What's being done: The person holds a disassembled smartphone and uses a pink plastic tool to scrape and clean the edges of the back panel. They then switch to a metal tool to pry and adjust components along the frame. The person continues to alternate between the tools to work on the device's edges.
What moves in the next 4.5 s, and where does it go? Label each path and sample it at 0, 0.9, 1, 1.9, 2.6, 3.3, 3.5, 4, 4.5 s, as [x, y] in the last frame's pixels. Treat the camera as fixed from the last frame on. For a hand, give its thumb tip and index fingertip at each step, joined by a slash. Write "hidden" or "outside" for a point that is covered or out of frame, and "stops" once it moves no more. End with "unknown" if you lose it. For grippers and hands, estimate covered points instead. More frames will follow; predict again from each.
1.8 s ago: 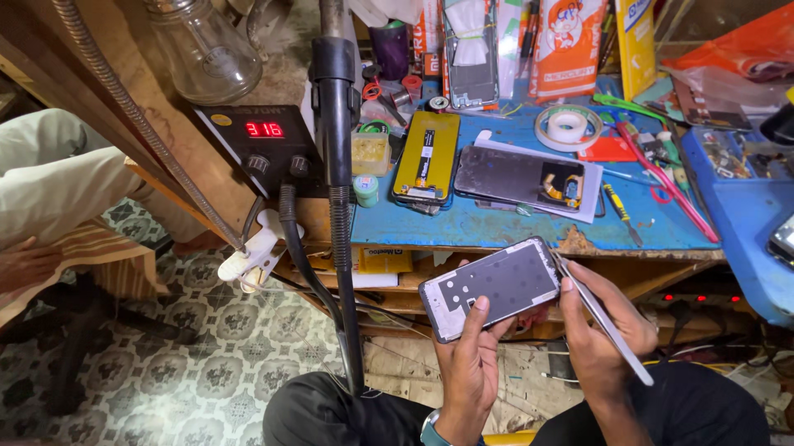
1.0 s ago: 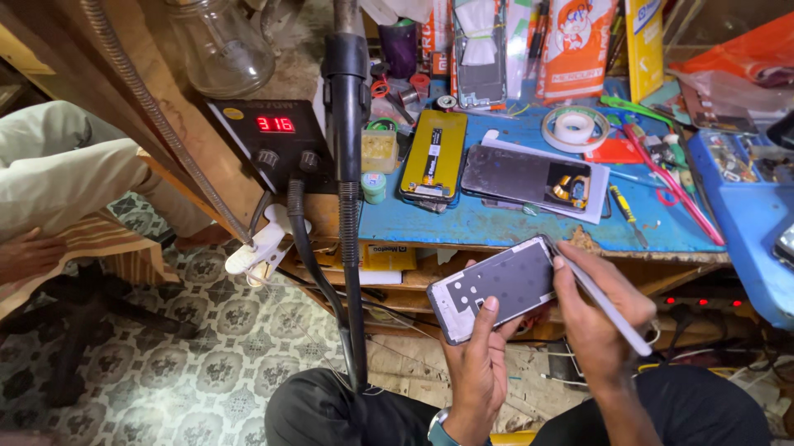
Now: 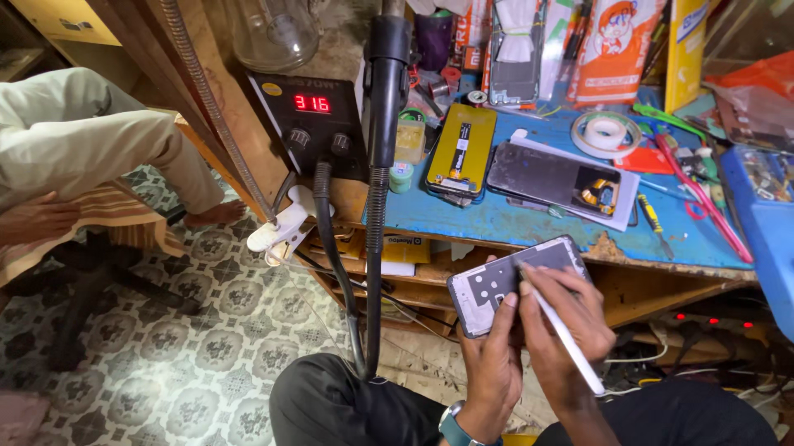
metal tweezers: [561, 330] [672, 312] [666, 314] [671, 285] [662, 308] [653, 291] [649, 290] [739, 218] [673, 220]
pink toothbrush: [703, 199] [703, 199] [703, 199] [703, 199] [703, 199] [703, 199] [703, 199] [703, 199] [710, 183]
left hand: [509, 298]/[493, 264] [506, 285]/[504, 263] [508, 285]/[505, 264] [511, 286]/[509, 268] [511, 287]/[506, 267] [515, 291]/[514, 272] [514, 291]/[511, 270] stops
right hand: [526, 288]/[531, 268] [621, 279]/[624, 260] [620, 279]/[625, 260] [613, 261]/[616, 240] [613, 268]/[619, 251] [611, 257]/[616, 243] [603, 262]/[608, 244] [701, 244]/[719, 252] [720, 201]/[733, 203]

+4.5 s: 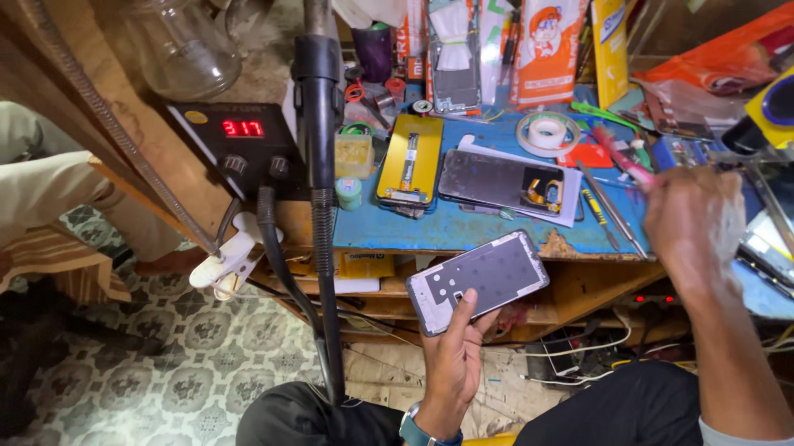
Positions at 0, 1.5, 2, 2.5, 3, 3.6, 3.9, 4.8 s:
disassembled smartphone frame: [478, 282] [479, 284] [479, 284] [479, 286] [481, 283] [497, 310] [481, 293] [464, 283]
metal tweezers: [613, 211] [613, 211] [613, 211] [613, 211] [613, 211] [613, 211] [602, 201] [566, 347]
pink toothbrush: [638, 172] [563, 290] [547, 265] [554, 287] [561, 283] [701, 177] [653, 176] [653, 176]
left hand: [469, 297]/[460, 273] [471, 298]/[462, 276] [473, 300]/[464, 278] [473, 298]/[463, 275] [472, 297]/[463, 275] [500, 326]/[477, 288] [481, 286]/[475, 271] [460, 265]/[454, 252]
right hand: [652, 187]/[664, 188] [592, 335]/[558, 285] [560, 311]/[536, 274] [584, 330]/[550, 280] [586, 327]/[556, 274] [709, 193]/[717, 182] [610, 218]/[619, 205] [543, 319]/[548, 300]

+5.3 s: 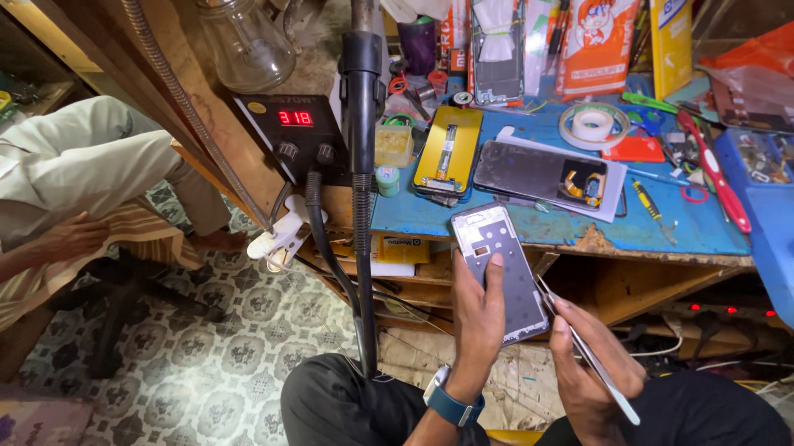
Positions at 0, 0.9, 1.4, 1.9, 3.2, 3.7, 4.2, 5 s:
disassembled smartphone frame: [500, 274] [508, 283] [506, 280] [548, 309] [506, 300] [505, 300] [507, 300] [512, 302]
metal tweezers: [587, 351] [584, 315] [574, 314] [657, 333] [561, 288] [559, 289] [571, 291] [564, 311]
left hand: [497, 256]/[482, 237] [517, 276]/[495, 249] [514, 275]/[495, 247] [544, 336]/[531, 276] [502, 265]/[505, 257] [504, 265]/[504, 258] [504, 265]/[504, 259] [508, 265]/[509, 262]
right hand: [564, 314]/[566, 298] [557, 284]/[568, 266] [548, 283]/[556, 267] [635, 299]/[650, 278] [530, 260]/[538, 241] [528, 261]/[533, 243] [536, 257]/[543, 240] [536, 281]/[546, 261]

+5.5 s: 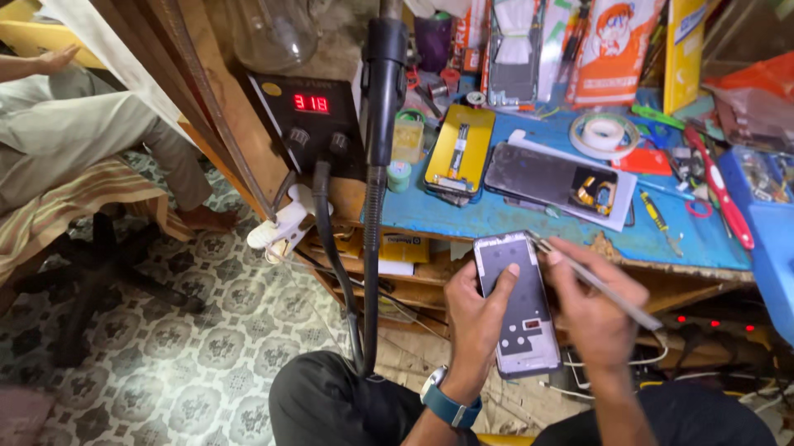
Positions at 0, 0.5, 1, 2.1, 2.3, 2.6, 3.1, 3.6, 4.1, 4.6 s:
disassembled smartphone frame: [517, 305] [520, 292] [518, 292] [517, 281] [521, 286] [522, 288] [520, 286] stops
metal tweezers: [595, 282] [609, 349] [600, 358] [567, 326] [571, 327] [567, 344] [624, 313] [620, 311] [611, 317] [592, 316]
left hand: [514, 266]/[514, 260] [513, 257]/[514, 258] [512, 254]/[512, 257] [490, 289]/[466, 254] [497, 298]/[464, 264] [504, 304]/[471, 272] stops
right hand: [556, 257]/[560, 238] [578, 314]/[584, 297] [574, 317]/[581, 299] [533, 292]/[546, 273] [535, 297]/[548, 278] [536, 300]/[549, 283] [597, 278]/[609, 263] [594, 276]/[605, 260] [574, 275]/[583, 261] [553, 280]/[557, 271]

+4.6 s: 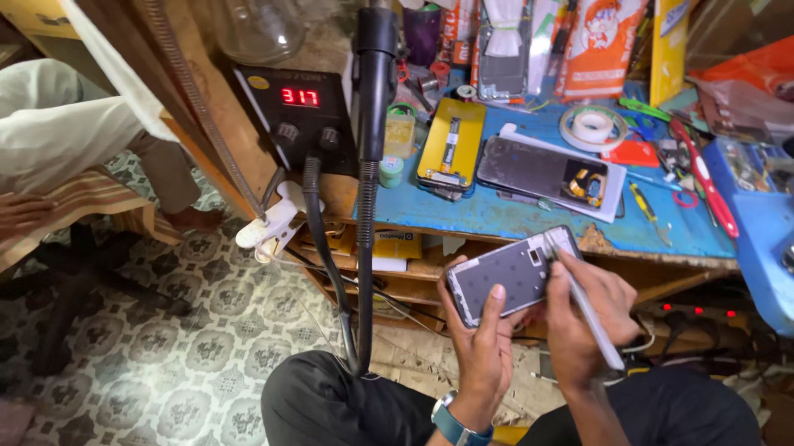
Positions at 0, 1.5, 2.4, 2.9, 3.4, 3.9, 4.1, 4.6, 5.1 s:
disassembled smartphone frame: [514, 275] [510, 294] stops
metal tweezers: [586, 307] [577, 317] [578, 279] [581, 328] [697, 191] [685, 208] stops
pink toothbrush: [705, 178] [705, 178] [705, 178] [705, 178] [705, 178] outside [583, 274] [553, 302] [602, 367]
left hand: [498, 292]/[462, 261] [504, 254]/[499, 240] [503, 252]/[497, 242] [504, 252]/[498, 244] [505, 251]/[498, 245] [503, 249]/[497, 248] [503, 248]/[496, 246] [503, 248]/[499, 244] [499, 243]/[495, 243]
right hand: [546, 273]/[551, 263] [542, 274]/[547, 253] [538, 249]/[543, 231] [543, 283]/[548, 262] [691, 209]/[710, 210] [782, 196]/[789, 165] [625, 320]/[597, 282] [599, 367]/[568, 308] [667, 346]/[643, 341]

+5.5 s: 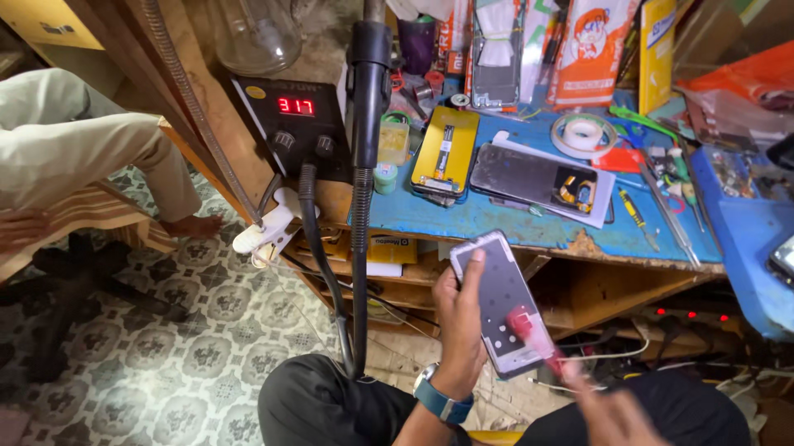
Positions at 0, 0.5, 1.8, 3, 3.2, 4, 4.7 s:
disassembled smartphone frame: [502, 304] [500, 297] [508, 304] [510, 308] [511, 319] [488, 305] [480, 303]
metal tweezers: [669, 213] [669, 213] [669, 213] [669, 213] [669, 213] [722, 215] [586, 280]
pink toothbrush: [555, 361] [566, 368] [510, 296] [523, 282] [719, 186] [685, 185] [685, 185]
left hand: [474, 249]/[488, 252] [410, 246]/[503, 208] [453, 248]/[496, 213] [450, 245]/[502, 213] [493, 265]/[516, 243] [501, 256]/[504, 263] [500, 254]/[503, 260]
right hand: [611, 400]/[588, 364] [599, 393]/[586, 369] [549, 333]/[534, 289] [558, 322]/[539, 269] [725, 236]/[737, 187] [718, 211]/[707, 204] [541, 259]/[543, 247]

